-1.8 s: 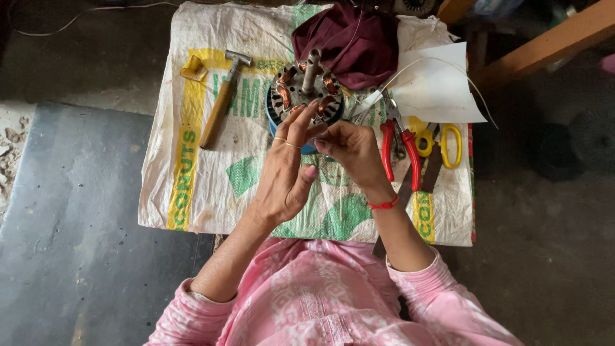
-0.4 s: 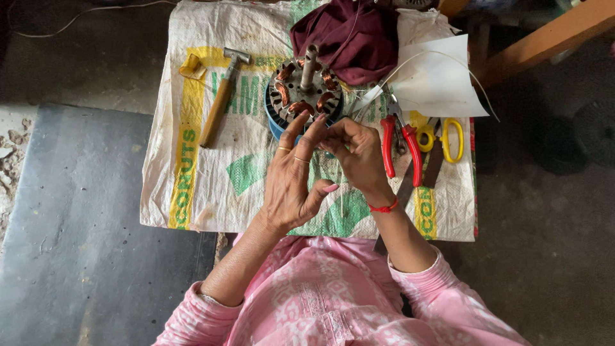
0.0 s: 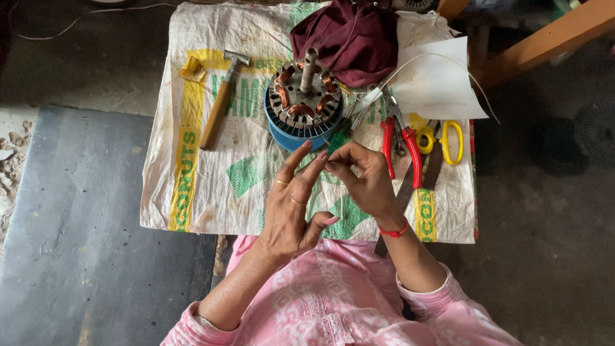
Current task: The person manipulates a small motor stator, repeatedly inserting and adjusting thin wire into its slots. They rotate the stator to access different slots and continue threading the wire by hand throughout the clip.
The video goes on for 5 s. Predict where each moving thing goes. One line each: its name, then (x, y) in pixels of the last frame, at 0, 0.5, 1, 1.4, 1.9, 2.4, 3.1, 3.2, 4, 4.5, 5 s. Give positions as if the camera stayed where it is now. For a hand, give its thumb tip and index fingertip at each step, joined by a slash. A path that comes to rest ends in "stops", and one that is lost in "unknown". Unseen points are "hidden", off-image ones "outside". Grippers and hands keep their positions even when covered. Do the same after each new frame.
small metal blade: (327, 164) (351, 151) (318, 145) (312, 150) (307, 148) (310, 141) (312, 143) (310, 149) (367, 136) (337, 130) (311, 138)
left hand: (342, 214)/(320, 151) (345, 156)/(305, 145) (309, 156)/(310, 165) (307, 154)/(312, 163) (308, 153)/(311, 164) (308, 154)/(311, 164) (298, 157)/(305, 161) (298, 156)/(305, 161) (287, 153)/(306, 155) (309, 149)/(319, 147) (314, 152)/(310, 159)
right hand: (330, 166)/(330, 163) (358, 155)/(357, 156) (323, 153)/(325, 153) (313, 152)/(310, 149) (312, 147)/(312, 146) (313, 142)/(314, 139) (319, 146)/(321, 146) (312, 149)/(314, 149) (359, 139)/(367, 141) (340, 136)/(344, 132) (316, 141)/(317, 139)

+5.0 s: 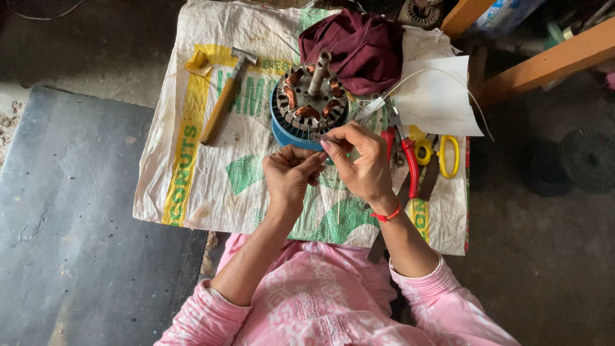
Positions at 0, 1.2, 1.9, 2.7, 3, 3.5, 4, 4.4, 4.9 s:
small metal blade: (321, 137) hidden (317, 149) (320, 135) (317, 144) (341, 136) (324, 136) (325, 141) (325, 147)
right hand: (326, 141)/(327, 139) (325, 153)/(325, 147) (322, 151)/(319, 147) (318, 139)/(321, 139) (319, 145)/(320, 141) (345, 142)/(347, 142) (325, 139)/(327, 136) (323, 137)/(325, 132) (333, 149)/(332, 147)

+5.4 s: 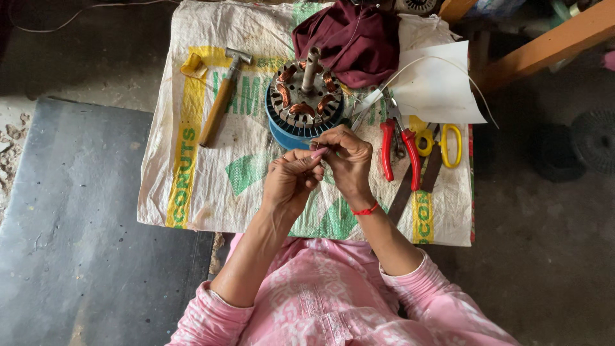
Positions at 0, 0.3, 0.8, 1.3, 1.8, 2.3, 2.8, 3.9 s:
small metal blade: (315, 145) (316, 132) (310, 134) (311, 140) (311, 146) (311, 151) (330, 140) (313, 136)
left hand: (314, 155)/(316, 155) (313, 155)/(313, 156) (313, 157)/(311, 158) (313, 159)/(312, 158) (312, 158)/(311, 159) (312, 159)/(311, 160) (314, 160)/(308, 165) (312, 160)/(307, 165)
right hand: (317, 149)/(317, 144) (316, 138)/(319, 139) (314, 138)/(315, 136) (314, 143)/(315, 140) (316, 148)/(313, 145) (317, 151)/(313, 147) (335, 143)/(337, 145) (315, 137)/(317, 134)

